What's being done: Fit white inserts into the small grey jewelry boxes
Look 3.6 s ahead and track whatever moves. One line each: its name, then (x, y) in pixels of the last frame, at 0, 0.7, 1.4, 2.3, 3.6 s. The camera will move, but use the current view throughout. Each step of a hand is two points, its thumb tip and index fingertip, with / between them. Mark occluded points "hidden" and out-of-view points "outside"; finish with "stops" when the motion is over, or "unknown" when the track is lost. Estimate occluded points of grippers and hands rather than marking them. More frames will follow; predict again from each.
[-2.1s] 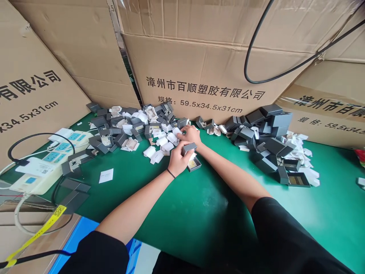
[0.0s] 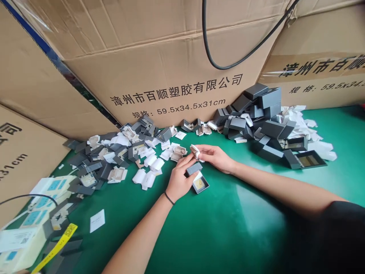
small grey hinged jewelry box: (197, 177) (186, 165) (190, 166) (188, 167) (200, 162)
white lid liner insert: (197, 176) (185, 165) (188, 168) (184, 168) hidden
white folded box insert: (195, 151) (199, 150) (200, 148) (196, 154) (207, 136)
left hand: (198, 169)/(199, 157) (180, 158)/(182, 149) (186, 171)/(190, 164) (185, 176)/(186, 174) (196, 173)/(197, 167)
right hand: (199, 156)/(192, 147) (200, 153)/(195, 145) (201, 151)/(197, 142) (198, 157)/(193, 148) (212, 143)/(209, 129)

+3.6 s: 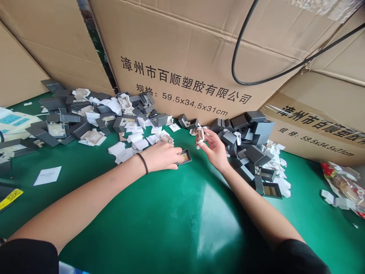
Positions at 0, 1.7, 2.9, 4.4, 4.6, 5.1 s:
white folded box insert: (199, 136) (188, 153) (185, 152) (184, 157) stops
left hand: (175, 166)/(178, 161) (177, 161)/(179, 163) (175, 160)/(179, 161) (174, 160)/(179, 155) stops
right hand: (201, 144)/(204, 131) (187, 163)/(188, 144) (186, 161)/(185, 154) (185, 161)/(185, 149) stops

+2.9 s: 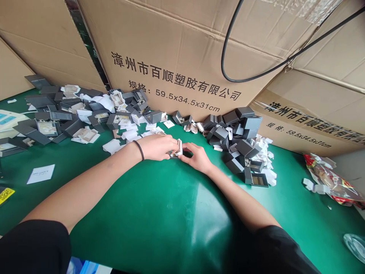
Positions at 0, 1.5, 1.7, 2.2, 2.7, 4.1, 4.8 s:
small grey hinged jewelry box: (179, 154) (179, 153) (180, 152) (181, 152) (178, 154) (174, 160) (171, 159)
white folded box insert: (179, 148) (178, 152) (178, 152) (178, 152) (179, 152) (178, 160) hidden
left hand: (169, 156)/(173, 156) (168, 155)/(173, 150) (168, 156)/(176, 148) (168, 156)/(176, 151) (169, 157)/(169, 156) (167, 159)/(167, 162) (167, 159)/(165, 161)
right hand: (179, 156)/(179, 150) (179, 156)/(179, 145) (175, 157)/(178, 144) (177, 155)/(178, 146) (180, 156)/(176, 151) (176, 164)/(172, 163) (175, 163)/(173, 164)

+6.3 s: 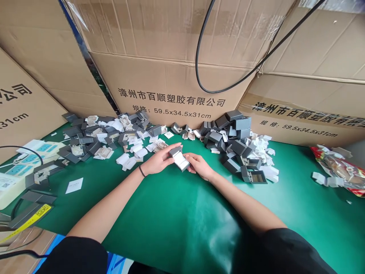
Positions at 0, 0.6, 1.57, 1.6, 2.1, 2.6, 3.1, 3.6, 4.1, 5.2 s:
small grey hinged jewelry box: (180, 158) (190, 145) (197, 148) stops
white lid liner insert: (178, 157) (190, 144) hidden hidden hidden hidden hidden hidden hidden hidden
white folded box insert: (182, 162) (189, 151) hidden hidden hidden hidden hidden hidden hidden hidden
left hand: (176, 160)/(181, 143) (189, 144)/(188, 144) (191, 150)/(191, 145) (191, 150)/(191, 145) (193, 150)/(193, 144) (192, 151)/(193, 144) (191, 151)/(194, 144) (191, 154)/(193, 147) (189, 154)/(192, 147) (191, 151)/(192, 147)
right hand: (185, 156)/(181, 157) (193, 146)/(193, 146) (196, 148)/(195, 148) (196, 148)/(195, 148) (197, 146)/(195, 147) (196, 148)/(195, 147) stops

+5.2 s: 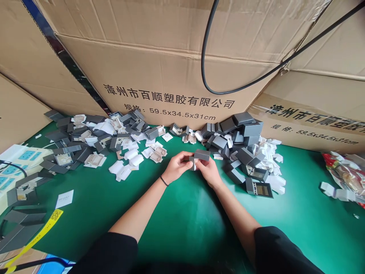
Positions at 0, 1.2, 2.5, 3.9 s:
small grey hinged jewelry box: (200, 158) (202, 155) (278, 142) hidden
left hand: (192, 163)/(193, 156) (194, 164)/(196, 151) (266, 155)/(277, 143) (154, 172)/(162, 175)
right hand: (194, 160)/(195, 158) (197, 159)/(196, 157) (285, 145)/(279, 140) (165, 143)/(163, 133)

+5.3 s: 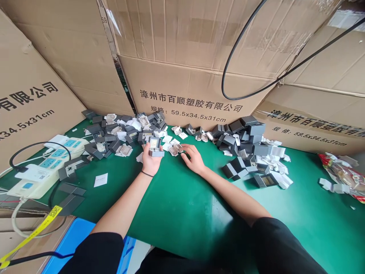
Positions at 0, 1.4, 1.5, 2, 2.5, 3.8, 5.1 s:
small grey hinged jewelry box: (156, 148) (181, 159) (180, 160) (183, 165) (184, 166) (184, 166) (178, 162)
white folded box insert: (176, 149) (195, 150) (193, 150) (182, 164) (182, 165) (182, 166) (178, 162)
left hand: (148, 141)/(155, 139) (177, 154)/(181, 154) (179, 155)/(183, 155) (183, 159)/(187, 157) (184, 160)/(187, 158) (185, 160)/(188, 157) (179, 156)/(183, 151)
right hand: (182, 153)/(179, 148) (196, 152)/(195, 154) (196, 152)/(195, 154) (185, 167)/(185, 167) (185, 167)/(186, 168) (185, 168)/(186, 167) (182, 167)/(181, 160)

